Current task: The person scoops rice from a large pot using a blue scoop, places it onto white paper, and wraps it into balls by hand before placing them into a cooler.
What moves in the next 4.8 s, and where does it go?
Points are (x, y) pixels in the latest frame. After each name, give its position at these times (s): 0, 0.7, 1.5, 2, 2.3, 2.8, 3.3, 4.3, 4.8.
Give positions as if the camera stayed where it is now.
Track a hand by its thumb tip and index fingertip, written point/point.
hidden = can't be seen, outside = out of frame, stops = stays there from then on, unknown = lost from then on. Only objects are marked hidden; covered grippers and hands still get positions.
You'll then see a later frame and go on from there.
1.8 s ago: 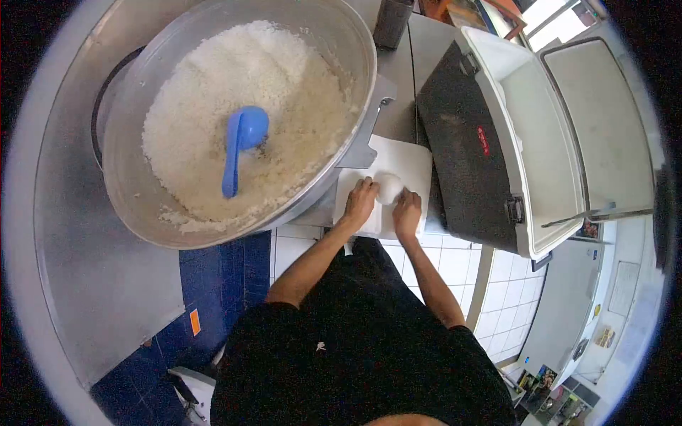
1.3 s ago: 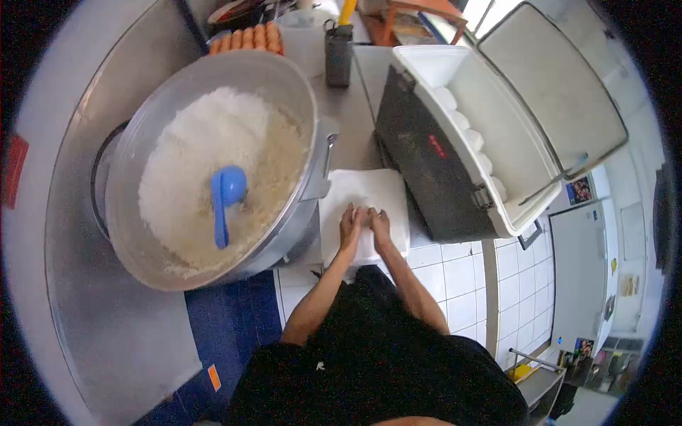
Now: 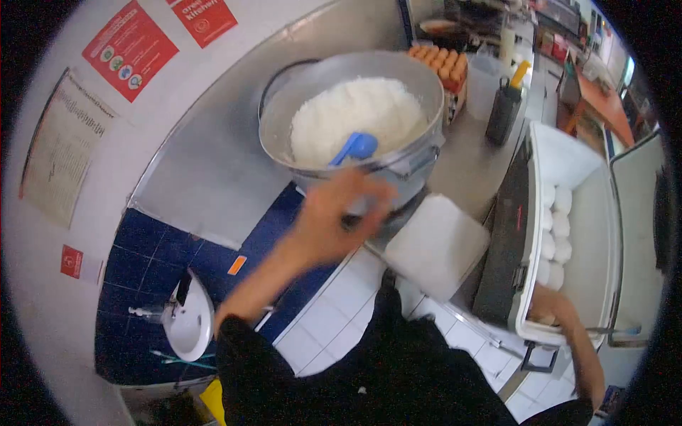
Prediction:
blue plastic rice scoop: (357, 147) (355, 90) (389, 102) (390, 154) (386, 130) (338, 155) (389, 211) (433, 250) (433, 250)
rice ball in white wrapping paper: (541, 313) (536, 296) stops
left hand: (381, 204)/(387, 189) (351, 87)/(355, 86) (386, 95)/(389, 94) (394, 132)/(400, 140) (393, 118)/(394, 127) (355, 140)/(352, 157) (387, 194)/(398, 212) (378, 353)/(389, 346) outside
right hand: (522, 326)/(522, 287) (575, 311)/(569, 317) (565, 283)/(563, 296) (564, 303)/(561, 310) (564, 305)/(560, 313) (566, 303)/(562, 312) (555, 347)/(560, 342) (388, 408)/(383, 398) outside

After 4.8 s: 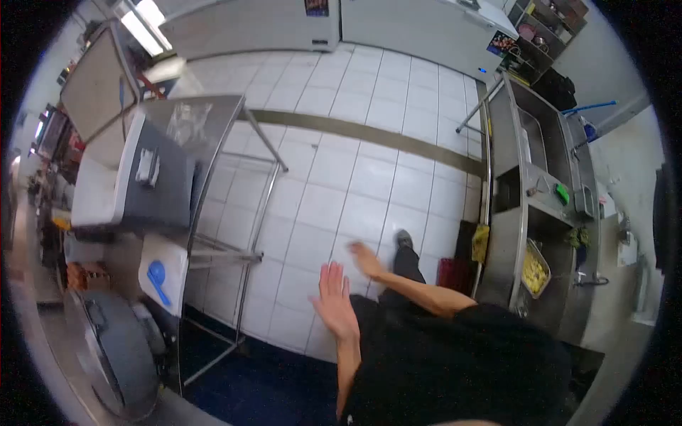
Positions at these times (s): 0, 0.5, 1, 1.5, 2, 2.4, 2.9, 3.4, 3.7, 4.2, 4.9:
blue plastic rice scoop: (158, 278) (158, 278) (158, 278) (158, 278) (158, 278) (158, 278) (158, 278) (151, 273) (175, 275) (176, 268) (96, 332)
left hand: (314, 283)/(328, 262) (454, 165)/(469, 173) (182, 306)/(197, 335) unknown
right hand: (349, 259)/(345, 255) (458, 182)/(457, 179) (503, 12)/(504, 8) unknown

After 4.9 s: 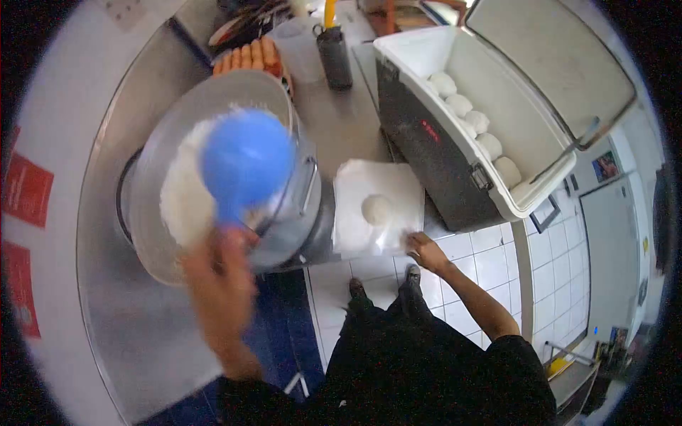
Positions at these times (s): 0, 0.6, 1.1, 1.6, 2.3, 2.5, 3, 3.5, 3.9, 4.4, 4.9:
rice ball in white wrapping paper: (376, 210) (384, 215) (379, 208) (378, 207) (382, 190) (378, 202) (383, 214) (394, 204) (389, 214) (389, 208) (522, 188)
left hand: (240, 222)/(242, 224) (378, 250)/(370, 242) (367, 201)/(359, 194) (371, 216)/(371, 217) (392, 192)/(379, 165) (365, 189)/(372, 174) (367, 219)/(372, 211) (374, 195)/(374, 186) (373, 210)/(375, 204) (375, 209)/(372, 202) (519, 203)/(491, 176)
right hand: (410, 253)/(407, 241) (420, 240)/(418, 236) (398, 201)/(400, 193) (403, 215)/(397, 221) (390, 181)/(393, 171) (400, 200)/(399, 197) (405, 233)/(403, 216) (401, 213)/(409, 198) (399, 216)/(401, 213) (392, 206)/(399, 199) (549, 189)/(536, 145)

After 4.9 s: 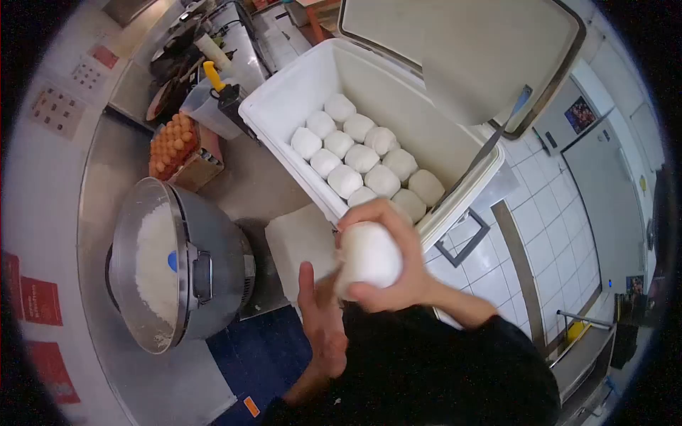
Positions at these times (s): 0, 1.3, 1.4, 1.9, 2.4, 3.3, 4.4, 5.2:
blue plastic rice scoop: (173, 261) (189, 259) (194, 256) (145, 224) (164, 216) (225, 255) (279, 272) (323, 257)
rice ball in white wrapping paper: (369, 257) hidden hidden hidden hidden hidden (403, 196) (403, 196)
left hand: (311, 307)/(307, 264) (191, 245)/(186, 235) (195, 238)/(191, 223) (132, 252)/(118, 228) (147, 216)/(147, 207) (198, 244)/(205, 247) (261, 273)/(273, 273) (322, 253)/(306, 243)
right hand: (343, 293)/(344, 221) (411, 213)/(404, 180) (418, 203)/(413, 171) (449, 185)/(451, 175) (447, 196)/(444, 192) (424, 199)/(424, 199) (335, 293)/(329, 280) (350, 289)/(340, 277)

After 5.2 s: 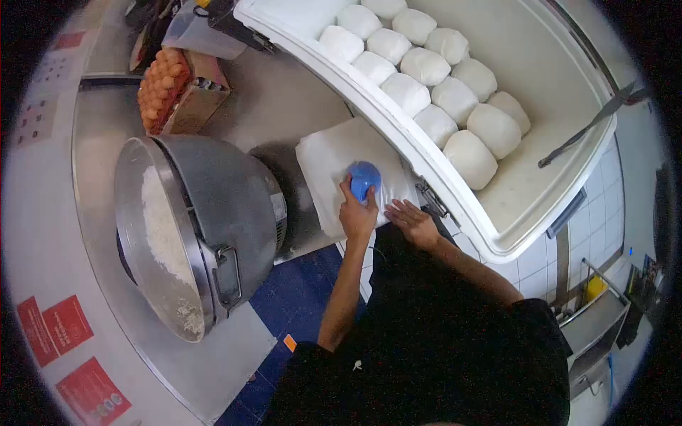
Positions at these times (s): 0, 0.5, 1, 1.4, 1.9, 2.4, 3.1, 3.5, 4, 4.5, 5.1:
blue plastic rice scoop: (363, 183) (361, 177) (188, 252) (193, 245) stops
rice ball in white wrapping paper: hidden hidden (362, 186) (361, 193) (365, 183) (359, 187) (368, 200) (370, 192) (368, 190) (360, 184) (441, 293)
left hand: (371, 188)/(348, 176) (370, 199)/(343, 189) (216, 311)/(182, 303) (340, 222)/(335, 216) (334, 180)/(325, 166) (333, 182)/(331, 178) (343, 217)/(347, 205) (347, 205)/(348, 195) (350, 188)/(350, 182) (352, 198)/(342, 183) (404, 378)/(394, 283)
right hand: (401, 227)/(390, 214) (398, 227)/(392, 217) (402, 220)/(391, 208) (391, 205)/(392, 202) (374, 162)/(369, 147) (365, 166)/(354, 151) (394, 208)/(383, 203) (385, 203)/(384, 191) (384, 192)/(385, 186) (362, 193)/(375, 180) (385, 347)/(444, 285)

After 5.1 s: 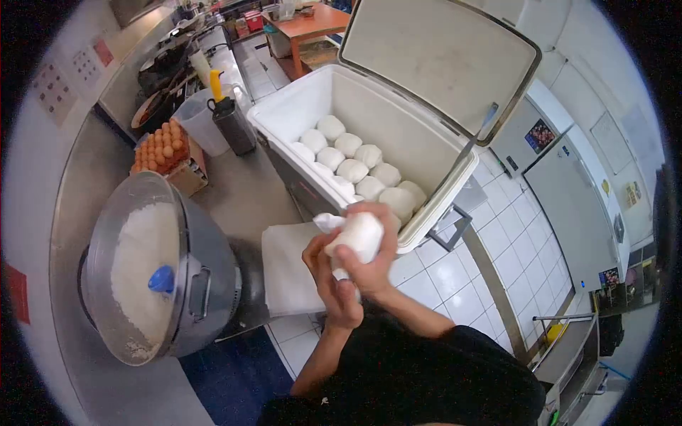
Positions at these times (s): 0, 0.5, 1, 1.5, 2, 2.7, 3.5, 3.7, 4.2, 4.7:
blue plastic rice scoop: (162, 280) (162, 280) (162, 280) (163, 263) (130, 223) (177, 250) (185, 282) (158, 293) (263, 280) (313, 265)
rice ball in white wrapping paper: (359, 237) (405, 176) (414, 177) (406, 182) stops
left hand: (349, 282)/(333, 235) (326, 312)/(285, 288) (129, 282)/(126, 277) (165, 274)/(166, 276) (130, 217)/(133, 211) (181, 237)/(187, 244) (185, 264)/(192, 271) (155, 274)/(166, 280) (251, 279)/(268, 278) (316, 272)/(299, 261)
right hand: (332, 247)/(353, 208) (387, 180)/(395, 159) (428, 191)/(405, 168) (418, 182)/(418, 164) (422, 187)/(424, 188) (416, 184)/(418, 187) (411, 184)/(414, 185) (411, 185)/(414, 184) (322, 308)/(316, 298) (332, 305)/(324, 295)

